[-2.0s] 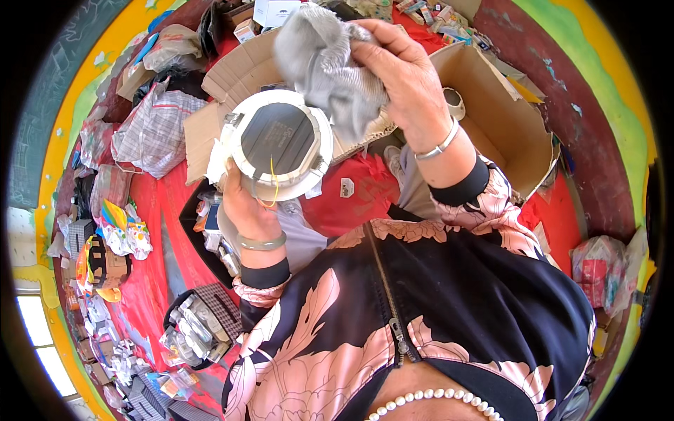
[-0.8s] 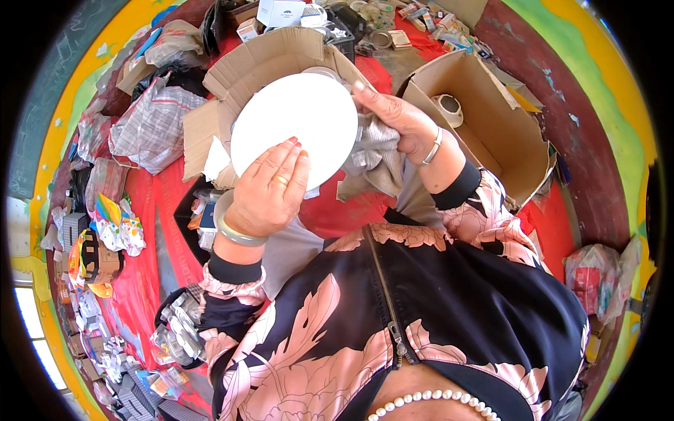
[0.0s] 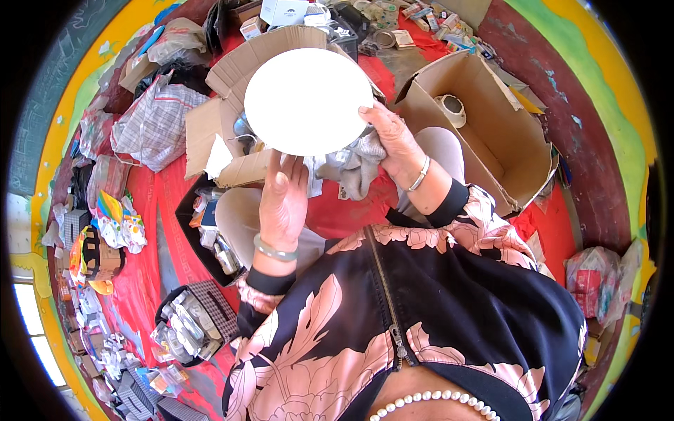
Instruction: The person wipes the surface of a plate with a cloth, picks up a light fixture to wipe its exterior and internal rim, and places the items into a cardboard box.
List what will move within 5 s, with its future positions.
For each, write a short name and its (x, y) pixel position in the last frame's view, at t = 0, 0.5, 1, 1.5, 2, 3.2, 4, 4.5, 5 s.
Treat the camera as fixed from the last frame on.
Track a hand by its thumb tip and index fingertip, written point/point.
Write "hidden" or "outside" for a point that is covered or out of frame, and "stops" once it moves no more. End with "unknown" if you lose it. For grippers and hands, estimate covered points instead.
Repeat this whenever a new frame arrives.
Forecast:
round white light fixture: (309, 102) (281, 122) (283, 124) (312, 126) (285, 127) (299, 134) (320, 131) (277, 124) (271, 137)
gray knit cloth: (353, 165) (355, 173) (300, 110) (285, 125) (321, 105) (294, 64) (245, 114) (314, 129) (320, 117)
left hand: (278, 177)/(288, 142) (242, 169)/(256, 126) (264, 167)/(275, 130) (281, 177)/(289, 133) (255, 181)/(265, 141) (277, 183)/(278, 142) (263, 182)/(274, 143) (226, 193)/(248, 155) (230, 186)/(237, 149)
right hand: (362, 109)/(345, 99) (351, 127)/(334, 118) (315, 140)/(309, 98) (292, 138)/(283, 115) (349, 112)/(334, 103) (304, 85)/(289, 58) (272, 142)/(241, 127) (311, 208)/(278, 209) (364, 129)/(333, 130)

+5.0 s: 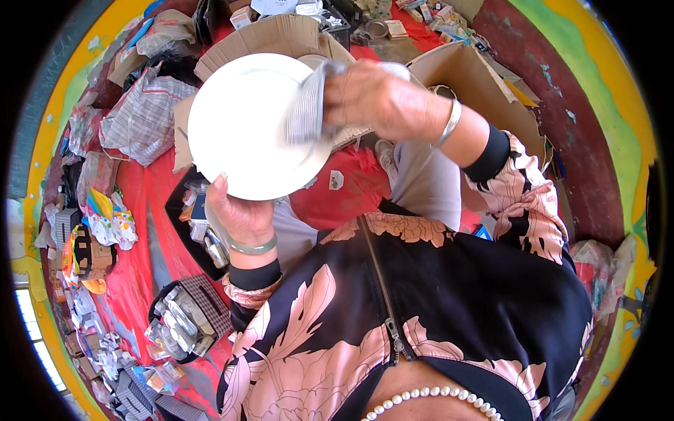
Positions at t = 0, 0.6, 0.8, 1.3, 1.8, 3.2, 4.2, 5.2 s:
round white light fixture: (261, 126) (223, 127) (179, 148) (174, 161) (140, 184) (248, 114) (247, 123) (290, 129)
gray knit cloth: (312, 105) (309, 137) (380, 75) (353, 121) (344, 134) (376, 113) stops
thin white wipe: (294, 153) (294, 153) (294, 153) (294, 153) (294, 153) (299, 131) (327, 77) (301, 48)
left hand: (219, 179)/(225, 140) (188, 167)/(194, 132) (157, 197)/(159, 158) (155, 205)/(155, 172) (130, 232)/(125, 199) (207, 152)/(226, 118) (201, 165)/(217, 128) (257, 176)/(263, 142)
right hand: (358, 118)/(325, 118) (332, 107)/(309, 99) (395, 41)/(385, 29) (356, 128)/(345, 110) (347, 153)/(347, 123) (320, 135)/(309, 128) (347, 81)/(339, 73) (322, 96)/(301, 57)

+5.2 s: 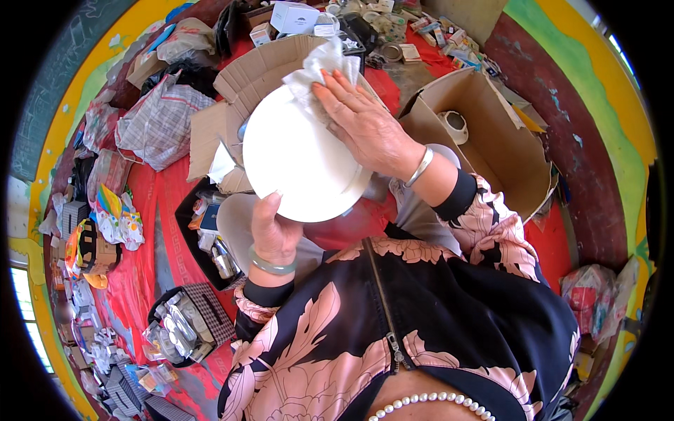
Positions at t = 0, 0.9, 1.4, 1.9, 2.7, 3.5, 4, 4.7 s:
round white light fixture: (306, 153) (297, 151) (324, 149) (295, 148) (277, 138) (311, 136) (296, 123) (283, 129)
thin white wipe: (321, 76) (371, 96) (251, 163) (285, 192) (321, 164) (282, 160) (328, 91) (368, 79)
left hand: (273, 195)/(280, 162) (258, 187)/(268, 156) (260, 195)/(290, 158) (241, 185)/(266, 154) (237, 186)/(251, 149) (252, 182)/(267, 139) (259, 181)/(272, 138) (231, 175)/(246, 138)
right hand: (338, 123)/(320, 84) (388, 100)/(381, 82) (288, 178)/(271, 177) (330, 193)/(304, 192) (321, 199)/(308, 158) (304, 168)/(269, 134) (328, 129)/(323, 82) (381, 65)/(366, 36)

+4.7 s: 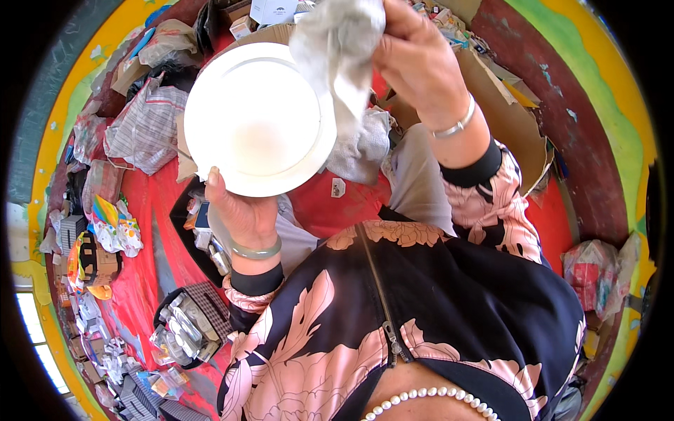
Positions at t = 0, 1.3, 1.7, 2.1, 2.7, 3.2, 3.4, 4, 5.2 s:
round white light fixture: (260, 120) (279, 113) (267, 124) (280, 130) (292, 125) (257, 129) (247, 126) (248, 126) (171, 170)
thin white wipe: (339, 58) (268, 177) (306, 129) (289, 90) (244, 167) (285, 92) (284, 120) (292, 125) (310, 119)
left hand: (211, 172)/(224, 132) (228, 169)/(250, 132) (229, 177)/(239, 138) (236, 181)/(244, 144) (238, 176)/(254, 138) (213, 184)/(221, 145) (210, 184)/(216, 142) (206, 183)/(217, 141) (146, 221)/(150, 184)
right hand: (350, 42)/(332, 14) (292, 168)/(282, 161) (318, 132)/(311, 118) (306, 105)/(295, 94) (274, 165)/(263, 160) (313, 96)/(296, 85) (313, 130)/(299, 118) (314, 138)/(307, 131) (330, 115)/(312, 102)

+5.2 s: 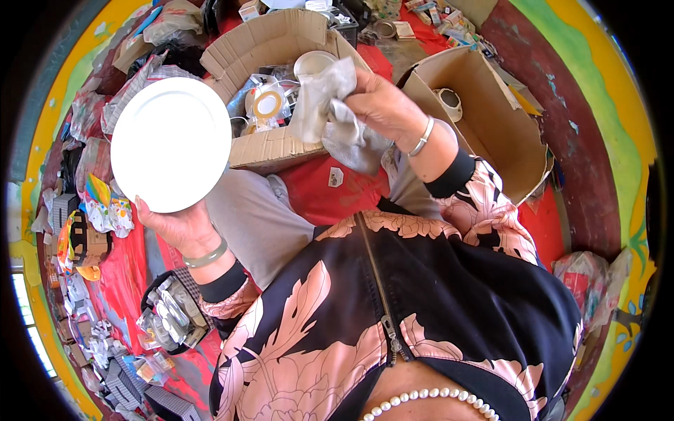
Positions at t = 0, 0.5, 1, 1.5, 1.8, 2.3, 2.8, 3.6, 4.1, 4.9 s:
round white light fixture: (171, 145) (167, 161) (184, 150) (205, 140) (234, 124) (294, 99) (280, 106) (287, 99) (301, 108) (293, 113)
gray knit cloth: (363, 153) (363, 153) (363, 153) (354, 132) (412, 82) (293, 114) (329, 69) (297, 129) (293, 59) (290, 49)
thin white wipe: (322, 100) (303, 176) (295, 143) stops
left hand: (141, 197)/(147, 158) (141, 208)/(145, 175) (150, 196)/(156, 164) (169, 187)/(178, 154) (192, 168)/(203, 135) (239, 142)/(258, 106) (243, 150)/(245, 117) (246, 153)/(250, 116) (260, 158)/(265, 118) (239, 157)/(250, 124)
right hand: (340, 99)/(323, 84) (310, 151)/(306, 148) (304, 98)/(304, 87) (372, 124)/(369, 113) (434, 51)/(426, 43) (290, 161)/(263, 129) (340, 90)/(327, 58) (310, 141)/(266, 137) (314, 80)/(270, 66) (319, 71)/(285, 73)

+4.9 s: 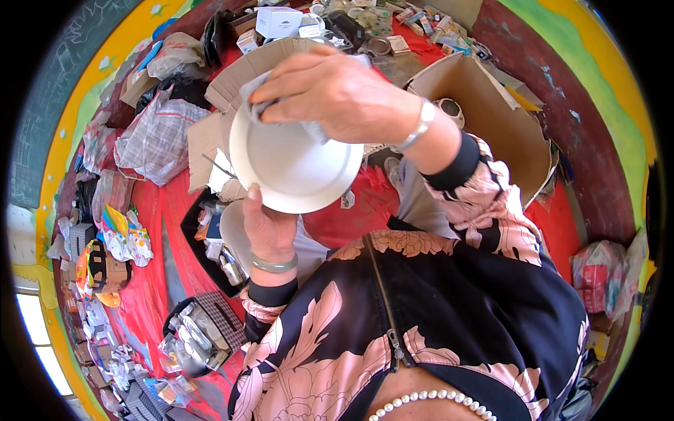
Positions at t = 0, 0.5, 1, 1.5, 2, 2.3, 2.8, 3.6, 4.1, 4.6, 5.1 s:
round white light fixture: (296, 145) (271, 144) (265, 138) (288, 134) (290, 135) (294, 130) (282, 138) (301, 142) (287, 146) (242, 138) (254, 136)
gray knit cloth: (276, 103) (341, 152) (364, 114) (279, 153) (309, 193) (271, 173) (299, 154) (288, 162) (349, 156) (366, 83) (299, 111)
left hand: (249, 190)/(258, 157) (240, 189)/(249, 157) (233, 187)/(239, 153) (246, 185)/(253, 143) (240, 182)/(262, 148) (228, 182)/(258, 142) (234, 180)/(254, 151) (275, 181)/(267, 148) (265, 185)/(258, 155) (225, 189)/(215, 156) (236, 187)/(228, 154)
right hand: (313, 107)/(282, 113) (349, 133)/(326, 124) (381, 85)/(344, 62) (302, 137)/(261, 138) (307, 182)/(287, 190) (278, 172)/(243, 167) (306, 209)/(285, 209) (284, 159)/(260, 145) (338, 104)/(326, 97) (405, 39)/(396, 21) (308, 141)/(301, 126)

